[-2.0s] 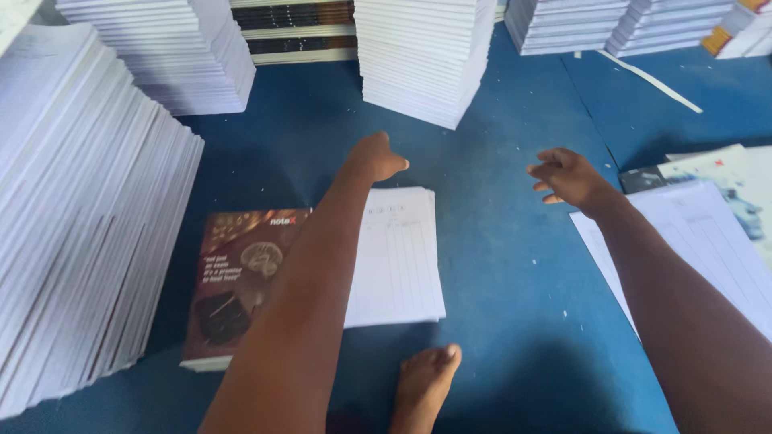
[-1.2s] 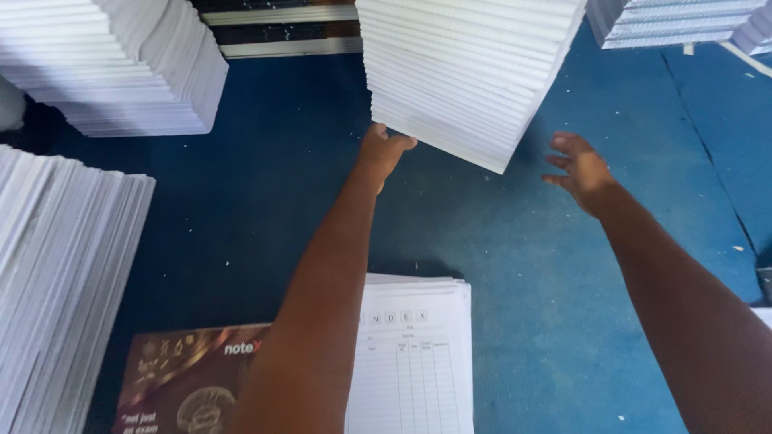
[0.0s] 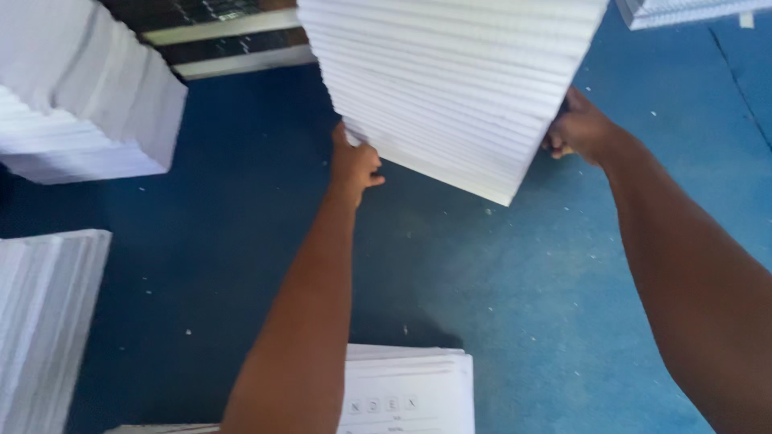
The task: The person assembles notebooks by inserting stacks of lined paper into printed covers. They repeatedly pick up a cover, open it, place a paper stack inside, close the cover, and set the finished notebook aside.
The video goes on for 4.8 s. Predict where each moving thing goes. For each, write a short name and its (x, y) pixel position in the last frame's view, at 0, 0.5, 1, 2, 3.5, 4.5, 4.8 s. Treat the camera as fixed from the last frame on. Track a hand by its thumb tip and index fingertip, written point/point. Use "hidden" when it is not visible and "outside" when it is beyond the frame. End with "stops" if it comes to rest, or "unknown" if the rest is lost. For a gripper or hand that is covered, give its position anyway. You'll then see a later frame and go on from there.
tall stack of lined paper: (449, 87) (482, 107) (617, 158) outside outside outside outside
left hand: (373, 156)/(346, 119) (392, 181)/(360, 138) (447, 218)/(419, 171) (552, 330)/(529, 262) (529, 314)/(516, 249) (545, 355)/(530, 286) (566, 396)/(550, 322)
right hand: (551, 135)/(543, 87) (588, 179)/(578, 135) (654, 287)/(659, 241) outside outside outside outside

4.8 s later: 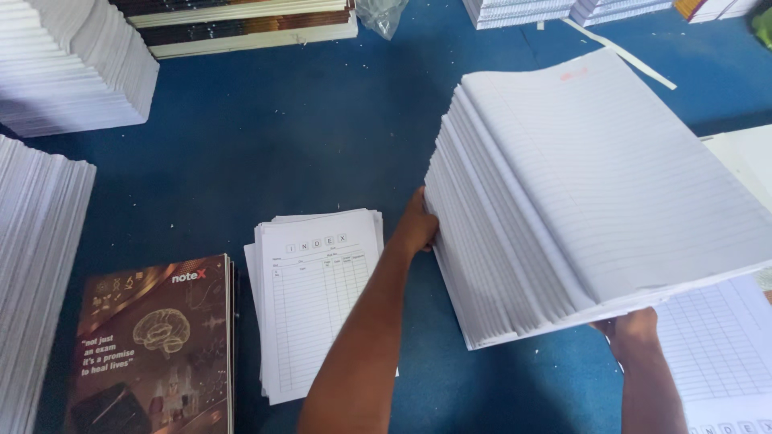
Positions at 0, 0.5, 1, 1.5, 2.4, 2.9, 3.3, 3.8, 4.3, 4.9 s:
tall stack of lined paper: (579, 199) (601, 225) (588, 219) (572, 246) stops
stack of index sheets: (320, 301) (320, 301) (320, 301) (320, 301) (320, 301) (320, 301) (320, 301) (320, 301) (324, 312) (338, 305)
left hand: (432, 221)/(423, 186) (444, 238)/(434, 198) (436, 251)/(411, 205) (360, 286)/(355, 247) (272, 362)/(266, 299) (246, 404)/(244, 340) (255, 398)/(251, 344) (275, 379)/(254, 330) (275, 373)/(244, 336) (284, 366)/(258, 321)
right hand: (625, 288)/(609, 291) (629, 295)/(625, 290) (621, 311)/(619, 305) (765, 363)/(723, 334) outside/(371, 404) outside/(349, 423) (351, 433)/(383, 381) (386, 382)/(412, 337) (379, 354)/(412, 319) (367, 348)/(387, 332)

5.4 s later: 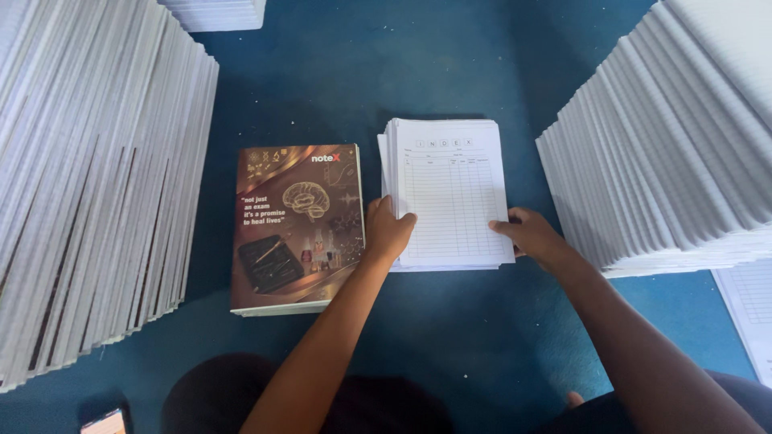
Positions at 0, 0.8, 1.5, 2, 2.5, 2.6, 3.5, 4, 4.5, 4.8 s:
stack of index sheets: (448, 195) (452, 194) (446, 195) (452, 201) (467, 214) (473, 219) (470, 229) stops
left hand: (412, 216)/(392, 201) (417, 220)/(396, 190) (424, 225)/(389, 213) (409, 235)/(398, 219) (423, 250)/(410, 235) (430, 254)/(414, 237) (424, 259)/(412, 241) (240, 218)/(229, 213) (248, 230)/(259, 241) (260, 238)/(261, 245)
right hand: (492, 222)/(499, 222) (493, 223)/(501, 220) (490, 225)/(493, 219) (494, 229)/(503, 223) (511, 247)/(519, 238) (518, 251)/(526, 242) (517, 253)/(538, 227) (463, 248)/(475, 218) (337, 262)/(346, 265) (325, 268)/(329, 267)

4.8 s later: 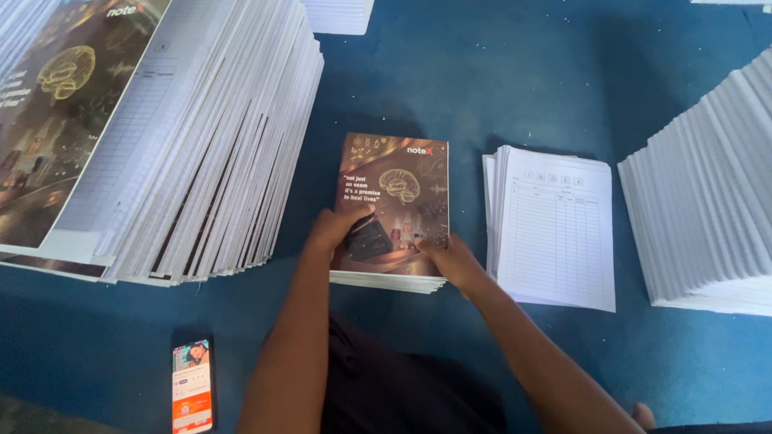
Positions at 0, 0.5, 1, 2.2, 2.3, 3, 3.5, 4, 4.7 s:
stack of brown printed covers: (392, 210) (410, 206) (418, 213) stops
folded index sheet: hidden hidden hidden (562, 230) (565, 230) (596, 221) (585, 213) (542, 229) (539, 233)
left hand: (369, 207)/(360, 217) (389, 208)/(357, 215) (388, 199)/(336, 175) (460, 282)/(462, 284) (467, 290)/(469, 281) (588, 268)/(554, 252) (574, 225)/(567, 231) (451, 220)/(449, 219) (442, 223)/(433, 205)
right hand: (420, 242)/(418, 244) (436, 238)/(438, 240) (490, 241)/(495, 235) (602, 279)/(616, 281) (609, 280)/(620, 281) (603, 247)/(610, 254) (598, 249)/(606, 259) (628, 255)/(638, 261) (627, 270)/(646, 277)

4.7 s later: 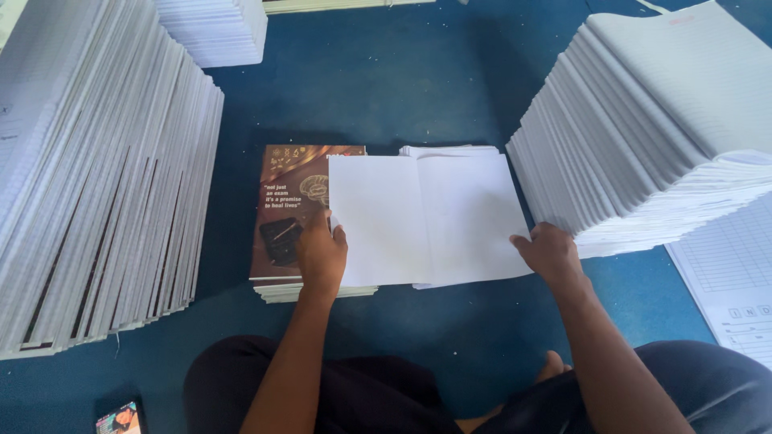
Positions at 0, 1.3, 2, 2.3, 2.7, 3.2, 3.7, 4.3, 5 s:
folded index sheet: (427, 219) (440, 217) (440, 217) (440, 217) (440, 217) (440, 217) (391, 218) (391, 219) (453, 209)
folded bundle of lined paper: hidden (740, 66) (700, 108) (669, 116) (642, 142) (560, 191) (510, 194) (488, 213) (506, 222)
left hand: (339, 225)/(328, 210) (552, 176)/(531, 154) (645, 123)/(635, 150) (612, 150)/(613, 153) (569, 175)/(575, 172) (485, 228)/(491, 212) (388, 210)/(369, 203) (354, 229)/(322, 197) (427, 241)/(424, 227)
right hand: (514, 239)/(532, 242) (714, 141)/(751, 133) (609, 175)/(648, 160) (722, 153)/(745, 149) (730, 166)/(723, 197) (615, 184)/(614, 183) (534, 202)/(542, 182) (506, 213)/(518, 197) (499, 218)/(502, 209)

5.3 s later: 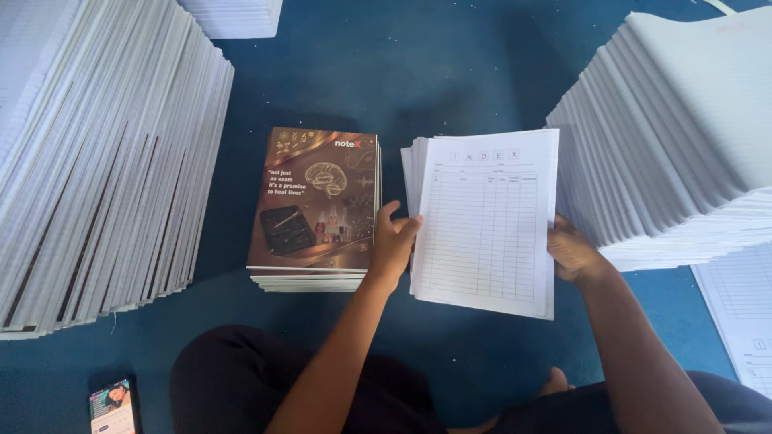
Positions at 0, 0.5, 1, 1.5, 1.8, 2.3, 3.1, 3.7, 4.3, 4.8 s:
folded index sheet: (485, 223) (481, 223) (480, 224) (481, 223) (481, 225) (481, 231) (471, 232) (482, 235) (481, 232) (499, 219)
folded bundle of lined paper: (492, 224) (487, 224) (486, 225) (489, 224) (487, 225) (485, 231) (474, 231) (486, 235) (484, 231) (501, 218)
left hand: (418, 219)/(399, 207) (412, 206)/(430, 208) (413, 206)/(429, 206) (414, 208)/(431, 209) (417, 209)/(431, 211) (433, 226)/(438, 226) (437, 227)/(447, 220) (440, 230)/(446, 222) (437, 223)/(439, 221) (393, 280)/(348, 224)
right hand: (517, 224)/(522, 213) (511, 226)/(513, 216) (509, 230)/(509, 218) (513, 229)/(510, 217) (511, 229)/(507, 217) (508, 234)/(503, 224) (560, 194)/(508, 214) (558, 200)/(511, 207) (504, 235)/(508, 213) (522, 223)/(526, 200)

